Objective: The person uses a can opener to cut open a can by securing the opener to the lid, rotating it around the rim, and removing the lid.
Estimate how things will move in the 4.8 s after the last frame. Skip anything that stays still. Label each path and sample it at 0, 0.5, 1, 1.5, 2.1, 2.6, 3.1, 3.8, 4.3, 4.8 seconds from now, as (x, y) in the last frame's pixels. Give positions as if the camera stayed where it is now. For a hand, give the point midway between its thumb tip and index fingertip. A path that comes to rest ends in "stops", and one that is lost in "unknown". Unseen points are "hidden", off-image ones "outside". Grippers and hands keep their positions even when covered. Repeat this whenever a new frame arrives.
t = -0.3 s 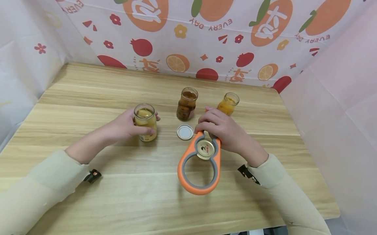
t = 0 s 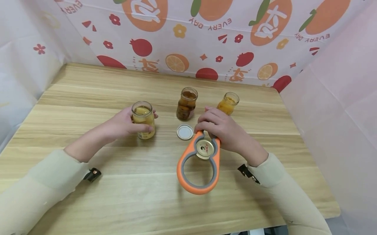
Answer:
glass jar of pale yellow fruit: (144, 121) (139, 115) (134, 109) (130, 105) (127, 100) (125, 96) stops
orange and gray jar opener: (200, 157) (200, 158) (199, 157) (199, 158) (200, 158) (200, 158) (198, 154) (199, 148) (196, 146) (194, 145)
gold jar lid with white underside: (204, 149) (203, 150) (202, 150) (203, 151) (203, 151) (203, 151) (202, 148) (203, 142) (201, 141) (198, 142)
left hand: (143, 120) (139, 115) (133, 107) (129, 102) (125, 95) (121, 88) (111, 82) (179, 138) (185, 136) (186, 136)

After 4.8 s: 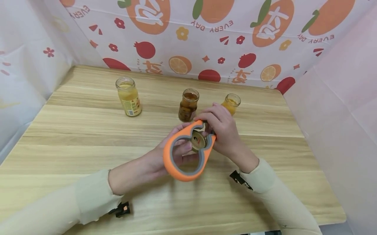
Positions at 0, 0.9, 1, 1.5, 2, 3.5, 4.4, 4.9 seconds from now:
orange and gray jar opener: (194, 144) (201, 140) (201, 140) (202, 139) (203, 139) (207, 140) (268, 108) (265, 114)
gold jar lid with white underside: (198, 140) (156, 132) (150, 132) (134, 131) (127, 129) (130, 129) (130, 132) hidden
left hand: (186, 135) (149, 134) (144, 133) (131, 133) (124, 132) (124, 132) (130, 138) (131, 143)
right hand: (187, 124) (199, 118) (199, 118) (200, 118) (201, 118) (205, 122) (242, 118) (253, 119)

